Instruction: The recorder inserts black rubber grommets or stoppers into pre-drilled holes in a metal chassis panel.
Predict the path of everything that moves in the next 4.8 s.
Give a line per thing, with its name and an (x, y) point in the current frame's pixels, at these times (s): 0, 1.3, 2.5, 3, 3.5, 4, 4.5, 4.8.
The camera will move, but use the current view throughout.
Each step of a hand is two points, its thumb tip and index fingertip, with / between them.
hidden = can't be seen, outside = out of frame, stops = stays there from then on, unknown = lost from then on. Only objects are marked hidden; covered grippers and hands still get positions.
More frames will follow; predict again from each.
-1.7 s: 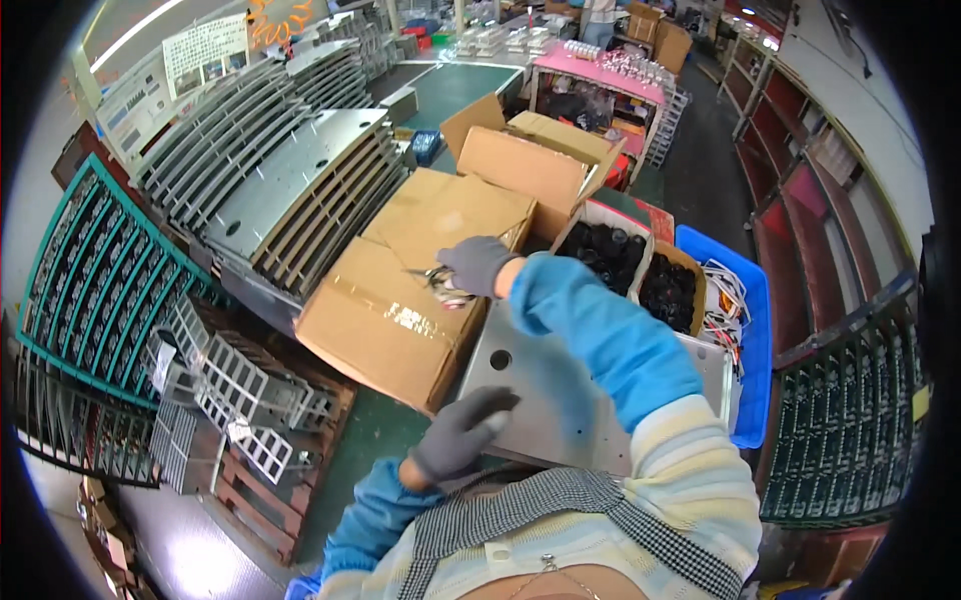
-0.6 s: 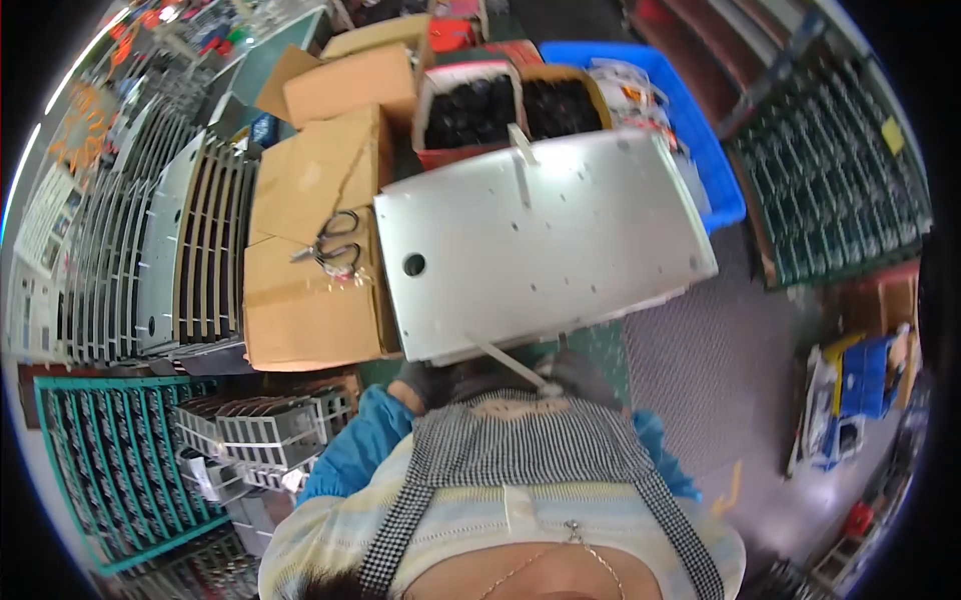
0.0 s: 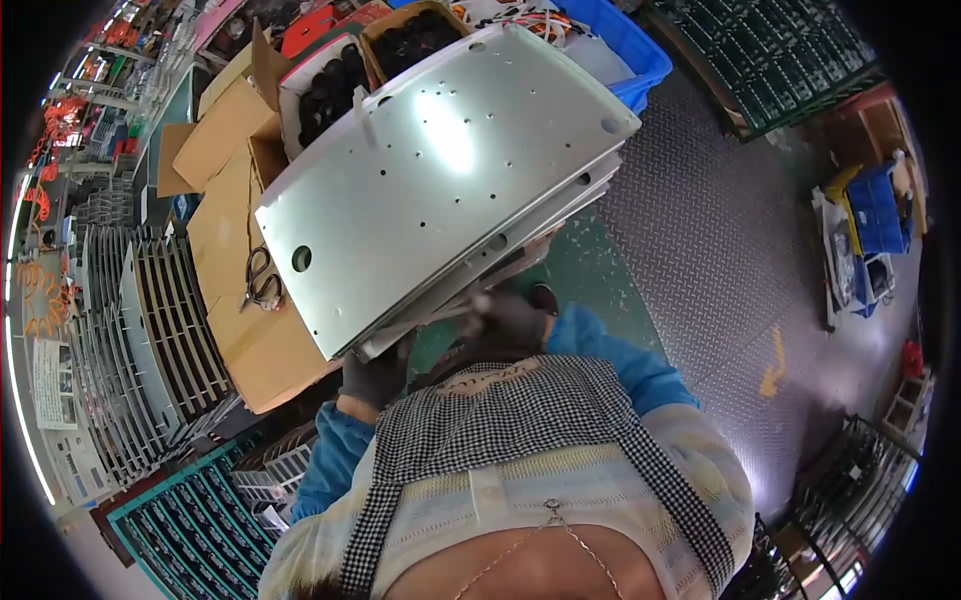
translucent packing strip: (435, 316) (514, 321) (552, 286) (476, 408) (654, 592) (677, 560) hidden hidden
left hand: (412, 342)/(407, 323) (391, 365)/(403, 354) (562, 355)/(561, 353) (517, 540)/(518, 542) (651, 548)/(651, 550) (624, 551)/(626, 554) (672, 590)/(668, 595) (419, 556)/(398, 561)
right hand: (480, 300)/(478, 318) (637, 124)/(606, 135) (497, 109)/(486, 126) (460, 380)/(467, 389) (508, 431)/(518, 438) (522, 413)/(532, 415) (492, 248)/(492, 260) (574, 88)/(558, 100)

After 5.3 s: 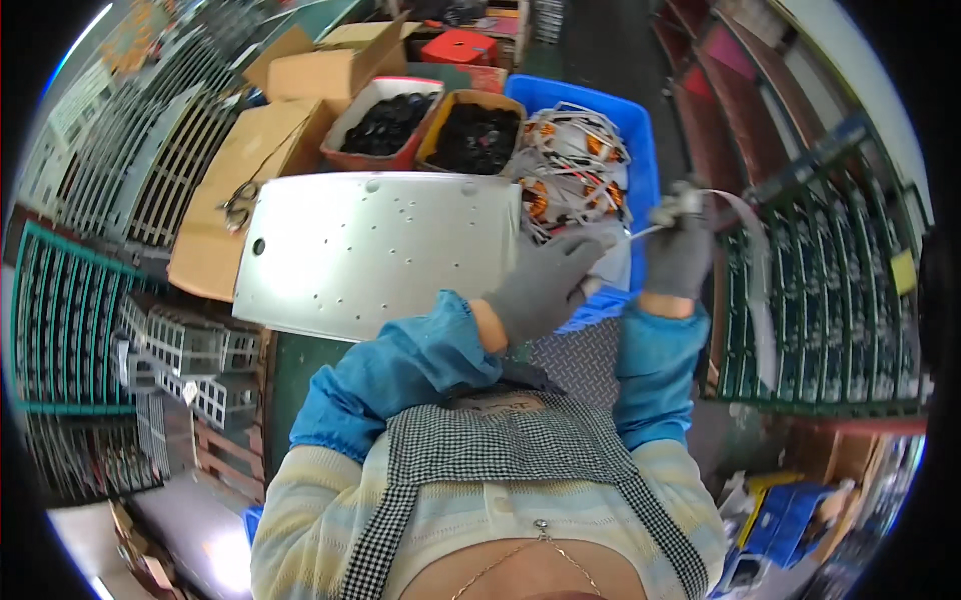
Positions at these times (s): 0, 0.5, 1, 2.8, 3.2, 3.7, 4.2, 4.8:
perforated metal panel: (387, 252) (395, 262) (417, 262) (395, 255) (409, 263) (437, 251) (429, 247) (428, 248)
translucent packing strip: (743, 240) (589, 76) hidden hidden hidden hidden hidden hidden
left hand: (584, 282)/(600, 244) (300, 266)/(285, 248) (246, 265)/(250, 253) (277, 245)/(282, 246) stops
right hand: (691, 190)/(686, 180) (617, 194)/(614, 189) (507, 186)/(509, 160) (399, 129)/(401, 117) (316, 164)/(325, 160) (299, 238)/(301, 224) (285, 227)/(289, 220) (282, 231)/(289, 223)

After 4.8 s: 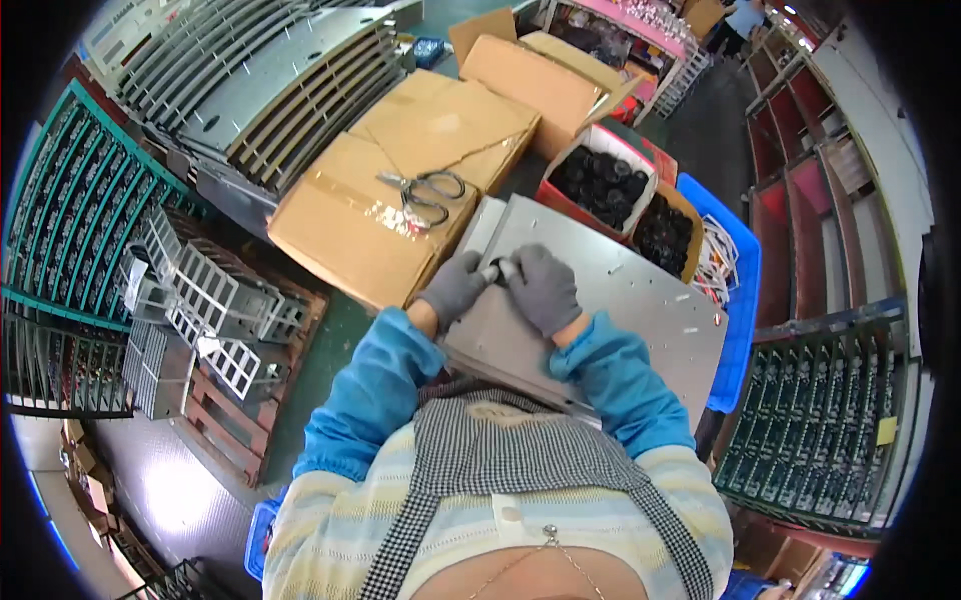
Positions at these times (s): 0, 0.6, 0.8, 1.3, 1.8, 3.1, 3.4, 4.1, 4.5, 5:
large black rubber grommet: hidden hidden hidden hidden (561, 310) (551, 328) (608, 187) hidden hidden hidden
left hand: (496, 271)/(484, 269) (496, 270)/(483, 274) (495, 271)/(482, 270) (497, 270)/(482, 270) (488, 254)/(480, 261) (486, 260)/(471, 271) (486, 262)/(474, 271) (470, 256)/(464, 266) (480, 258)/(473, 266) (487, 247)/(480, 252)
right hand: (508, 264)/(517, 258) (511, 262)/(522, 258) (510, 265)/(521, 262) (511, 269)/(523, 266) (508, 273)/(519, 253) (560, 315)/(558, 307) (614, 185)/(617, 183) (640, 228)/(646, 229) (659, 221)/(659, 222) (624, 310)/(626, 289)

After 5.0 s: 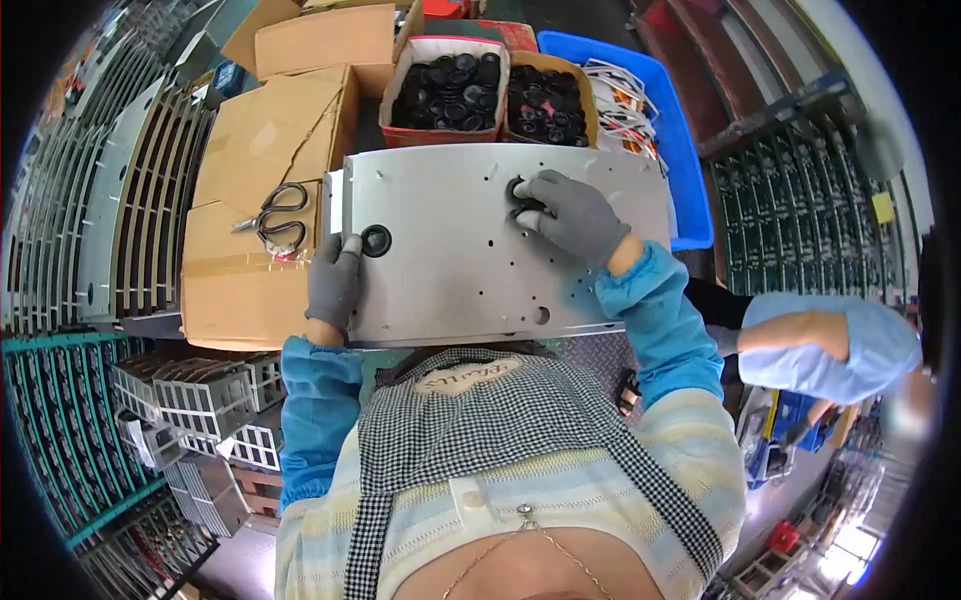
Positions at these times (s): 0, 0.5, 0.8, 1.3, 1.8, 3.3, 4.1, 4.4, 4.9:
small black rubber grommet: hidden (530, 242) (530, 242) (530, 242) (530, 242) (633, 308) stops
small black rubber grommet: hidden (564, 252) (564, 252) (564, 252) (564, 252) (564, 252) (564, 252) (564, 252) (546, 292)
left hand: (356, 238)/(357, 244) (352, 242)/(356, 247) (347, 243)/(353, 251) (348, 242)/(352, 244) (349, 250)/(352, 252) (342, 240)/(345, 239) (336, 242)/(341, 242) (338, 238)/(343, 238) (344, 242)/(347, 238)
right hand: (527, 219)/(519, 195) (656, 174)/(654, 167) (647, 166)/(652, 165) (643, 174)/(644, 164) (644, 172)/(636, 161) (638, 307)/(644, 309) (645, 301)/(642, 289) (643, 298)/(643, 284) (548, 286)/(556, 277)

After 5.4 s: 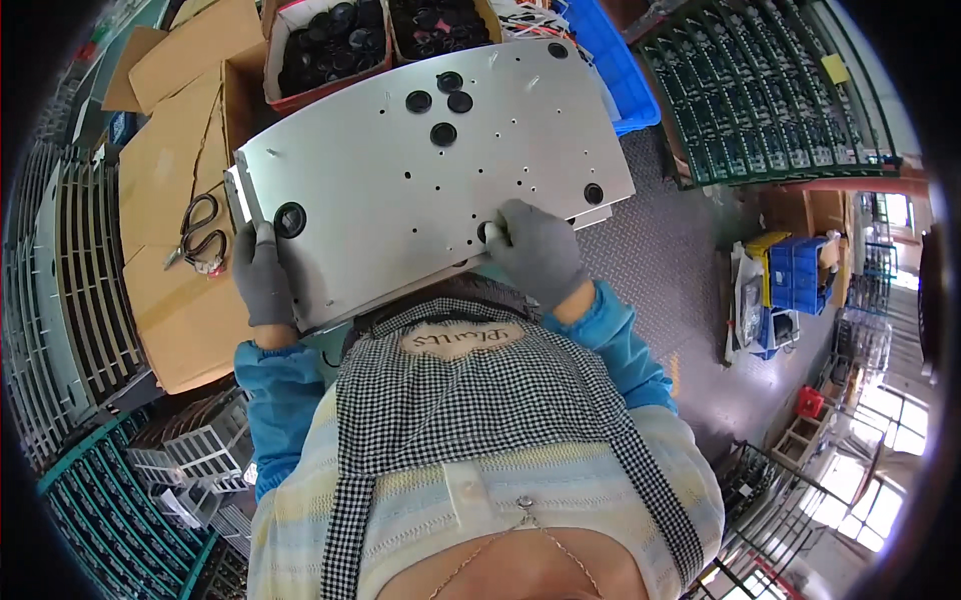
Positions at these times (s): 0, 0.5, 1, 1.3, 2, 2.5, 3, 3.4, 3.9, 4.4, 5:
perforated metal panel: (435, 172) (437, 173) (436, 173) (438, 171) (411, 174) (389, 139) (367, 139) (351, 249) (76, 265) (38, 323) (45, 298)
large black rubber grommet: (290, 219) (289, 220) (290, 220) (293, 223) (292, 216) (252, 230) (212, 280) (217, 383) (101, 386) (57, 391) (62, 416)
small black rubber grommet: (557, 51) (555, 52) (556, 50) (557, 50) hidden hidden (657, 18) hidden hidden hidden hidden
small black rubber grommet: (593, 193) (591, 194) (594, 192) (596, 191) (600, 187) (579, 157) (541, 159) (237, 93) hidden hidden hidden
small black rubber grommet: (485, 232) (488, 233) (485, 232) (486, 235) (503, 228) (477, 216) (407, 221) (151, 235) hidden hidden hidden
small black rubber grommet: (417, 102) (417, 102) (417, 102) (402, 123) hidden hidden hidden hidden hidden hidden hidden
left hand: (262, 227)/(265, 222) (262, 226)/(269, 224) (264, 226)/(265, 220) (269, 230)/(265, 223) (287, 255)/(289, 218) (267, 284)/(254, 225) (240, 296)/(233, 265) (216, 385)/(261, 352) (110, 417)/(100, 384) (56, 400)/(52, 386) (129, 345)/(114, 328)
right hand: (494, 230)/(506, 225) (507, 221)/(502, 210) (473, 174)/(465, 155) (409, 146)/(414, 105) outside (563, 7)/outside (510, 17)/outside (532, 128)/(491, 75) (201, 20)/(170, 10) (422, 99)/(407, 74) (405, 188)/(386, 169)

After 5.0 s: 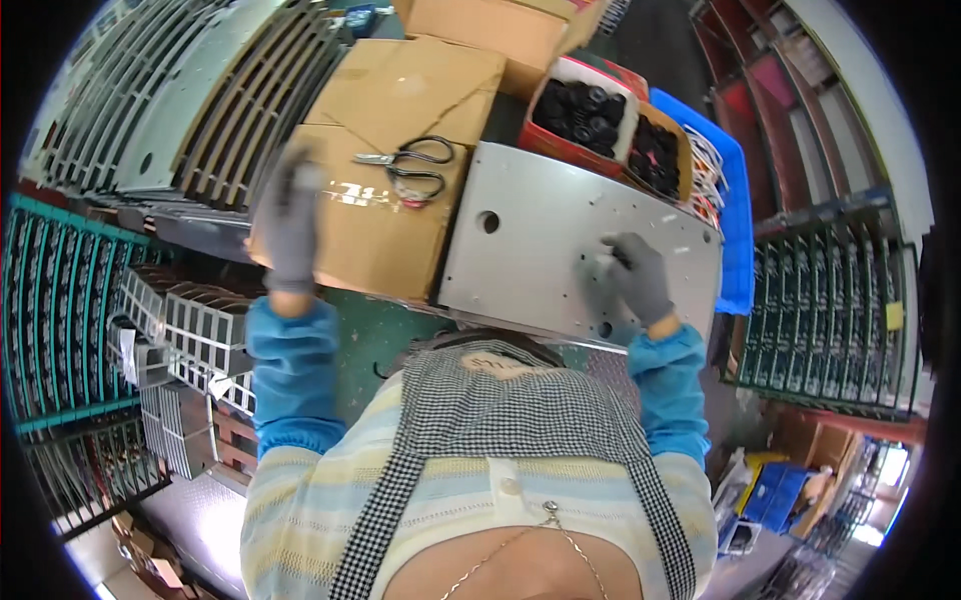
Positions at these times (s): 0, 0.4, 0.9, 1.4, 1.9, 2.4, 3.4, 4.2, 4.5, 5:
perforated metal panel: (583, 252) (603, 259) (608, 261) (605, 263) (618, 264) (617, 263) (611, 268) (612, 266) (615, 267) (623, 271)
small black rubber grommet: (630, 244) (630, 244) (630, 244) (630, 244) (630, 244) (630, 244) (630, 244) (630, 244) (630, 244) (681, 343)
small black rubber grommet: (631, 256) (631, 256) (631, 256) (631, 256) (631, 256) (631, 256) (594, 331) (595, 331) (584, 332) (571, 333)
left hand: (311, 183)/(304, 155) (482, 225)/(449, 229) (472, 221)/(441, 231) (469, 218)/(441, 228) stops
right hand: (611, 263)/(607, 242) (609, 261)/(612, 250) (684, 219)/(684, 212) (705, 232)/(710, 235) (702, 239)/(709, 232) (701, 236)/(702, 226) (602, 332)/(609, 325) (610, 318)/(610, 310) (634, 261)/(632, 249) (687, 339)/(691, 340)

